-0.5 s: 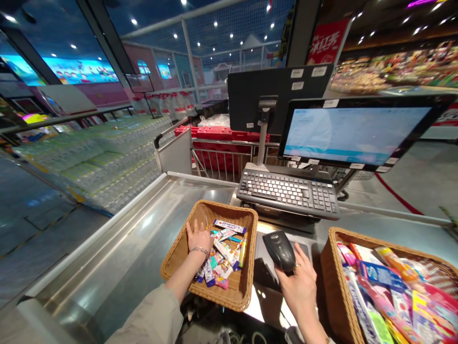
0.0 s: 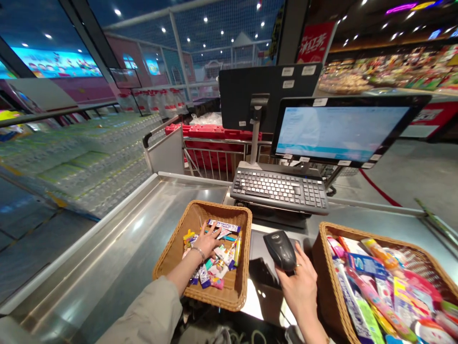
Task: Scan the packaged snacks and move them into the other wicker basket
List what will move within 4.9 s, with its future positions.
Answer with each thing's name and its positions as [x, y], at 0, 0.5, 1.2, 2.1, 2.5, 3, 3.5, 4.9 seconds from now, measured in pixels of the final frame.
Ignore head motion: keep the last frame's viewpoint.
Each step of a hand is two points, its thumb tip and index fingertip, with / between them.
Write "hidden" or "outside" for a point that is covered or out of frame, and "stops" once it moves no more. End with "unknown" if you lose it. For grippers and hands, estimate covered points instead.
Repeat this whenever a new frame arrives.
black handheld barcode scanner: [281, 249] [283, 254] [283, 255] [284, 263] [284, 265] [285, 266] [297, 269] [397, 321]
white and blue candy stick pack: [225, 255] [223, 249] [220, 234] [240, 227] [249, 228] [258, 226] [264, 225] [323, 256]
left hand: [217, 257]/[221, 248] [218, 255]/[215, 247] [215, 236]/[213, 232] [233, 227]/[232, 224] [242, 228]/[240, 225] [250, 229]/[248, 224] [254, 226]/[252, 225] [314, 249]/[316, 243]
right hand: [279, 262]/[283, 251] [281, 266]/[286, 254] [284, 271]/[289, 255] [290, 280]/[286, 271] [292, 285]/[287, 269] [293, 284]/[289, 263] [305, 288]/[300, 267] [386, 330]/[418, 324]

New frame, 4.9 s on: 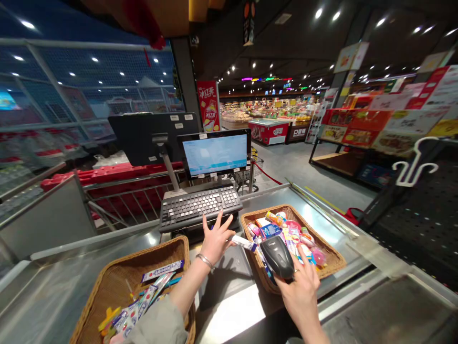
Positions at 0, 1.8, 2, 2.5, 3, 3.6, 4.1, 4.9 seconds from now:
black handheld barcode scanner: [277, 257] [263, 247] [249, 249] [219, 259] [210, 267] [209, 264] [211, 260] [214, 256]
white and blue candy stick pack: [243, 243] [268, 231] stops
left hand: [235, 241]/[235, 236] [221, 245]/[224, 230] [209, 253]/[211, 236] [170, 282]/[170, 261] [156, 305]/[158, 284] [155, 325]/[154, 316] [157, 335]/[154, 324] [155, 328]/[155, 319]
right hand: [274, 267]/[284, 251] [258, 259]/[268, 246] [246, 262]/[253, 248] [216, 274]/[222, 263] [208, 280]/[214, 271] [207, 276]/[213, 268] [209, 271]/[213, 264] [212, 267]/[217, 259]

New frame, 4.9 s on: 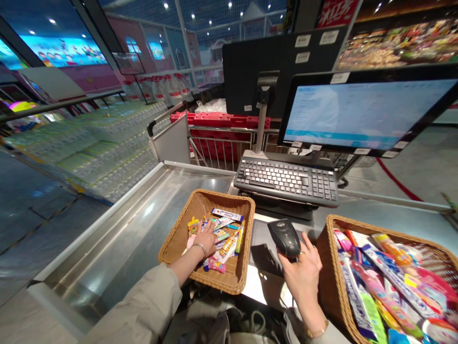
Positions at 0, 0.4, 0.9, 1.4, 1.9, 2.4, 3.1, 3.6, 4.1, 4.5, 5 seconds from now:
black handheld barcode scanner: [284, 238] [286, 240] [288, 241] [289, 243] [290, 248] [295, 255] [293, 257] [293, 262] [298, 266] [314, 275] [342, 288]
green, teal and pink snack pack: [221, 236] [221, 234] [217, 230] [220, 224] [229, 206] [250, 203] [264, 204] [267, 206] [270, 207] [278, 212] [299, 218]
left hand: [215, 246]/[215, 240] [219, 234]/[214, 235] [216, 228]/[212, 234] [218, 222]/[215, 225] [222, 208]/[222, 207] [240, 203]/[239, 201] [253, 204]/[254, 201] [255, 205]/[257, 202] [258, 207]/[260, 203] [268, 212]/[269, 206] [291, 219]/[292, 213]
right hand: [280, 248]/[285, 242] [281, 249]/[288, 241] [284, 251]/[290, 242] [284, 254]/[292, 245] [286, 260]/[294, 250] [293, 268]/[299, 260] [297, 274]/[297, 258] [298, 278]/[299, 259] [303, 280]/[305, 262] [316, 290]/[320, 273] [337, 301]/[354, 287]

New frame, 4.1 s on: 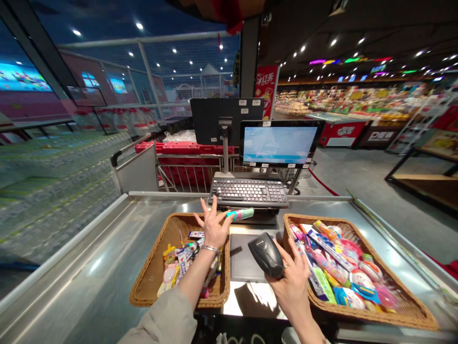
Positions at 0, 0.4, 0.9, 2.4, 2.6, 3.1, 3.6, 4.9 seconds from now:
black handheld barcode scanner: [266, 254] [277, 257] [295, 260] [376, 288] [385, 291] [357, 273] [312, 253] [251, 249]
green, teal and pink snack pack: [240, 214] [247, 216] [261, 217] [314, 233] [324, 282] stops
left hand: [231, 215]/[232, 212] [239, 217]/[240, 213] [256, 218]/[256, 215] [319, 236]/[321, 230] [329, 241]/[338, 226] [306, 232]/[305, 211] [275, 233]/[270, 211] [203, 259]/[202, 242]
right hand: [272, 265]/[270, 249] [281, 269]/[281, 254] [294, 271]/[301, 255] [363, 293]/[382, 285] [372, 296]/[392, 290] [345, 278]/[366, 271] [304, 262]/[317, 252] [248, 258]/[254, 249]

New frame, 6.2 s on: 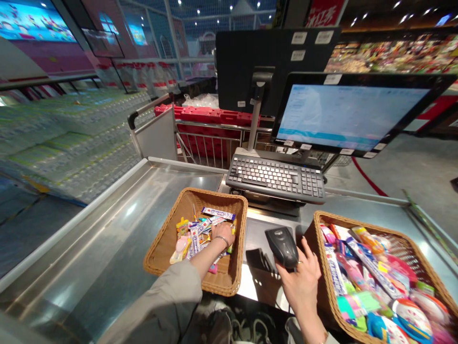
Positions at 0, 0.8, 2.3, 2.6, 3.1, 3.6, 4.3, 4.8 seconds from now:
black handheld barcode scanner: [283, 247] [277, 248] [282, 250] [280, 248] [281, 245] [282, 247] [289, 252] [296, 257]
yellow candy tube: [231, 242] [218, 236] [222, 235] [219, 223] [229, 213] [245, 208] [256, 209] [263, 210]
left hand: [234, 234]/[229, 230] [217, 235]/[215, 233] [214, 234]/[216, 232] [211, 227]/[214, 222] [217, 219]/[219, 212] [230, 212]/[232, 204] [241, 212]/[244, 204] [248, 212]/[252, 205]
right hand: [277, 257]/[284, 248] [272, 259]/[280, 249] [277, 262]/[284, 252] [277, 260]/[284, 248] [278, 258]/[282, 251] [282, 261]/[283, 255] [292, 271]/[290, 258] [299, 274]/[299, 258]

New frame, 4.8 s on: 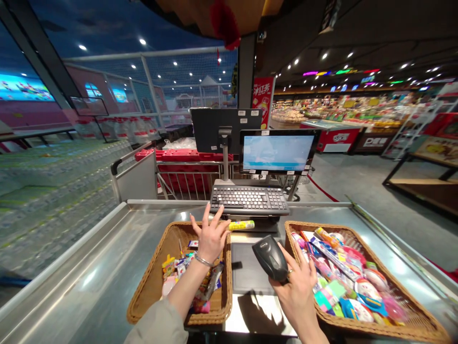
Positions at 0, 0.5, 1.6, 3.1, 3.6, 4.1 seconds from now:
black handheld barcode scanner: [270, 258] [285, 260] [341, 280] [361, 277] [314, 261] [271, 257]
yellow candy tube: [241, 226] [251, 224] [288, 228] [323, 245] stops
left hand: [229, 229]/[231, 223] [240, 227]/[242, 221] [281, 229]/[283, 223] [298, 226]/[298, 212] [266, 229]/[263, 215] [225, 245]/[224, 230]
right hand: [275, 273]/[272, 258] [289, 272]/[289, 256] [335, 289]/[352, 276] [351, 285]/[371, 276] [307, 271]/[318, 260] [268, 268]/[274, 255]

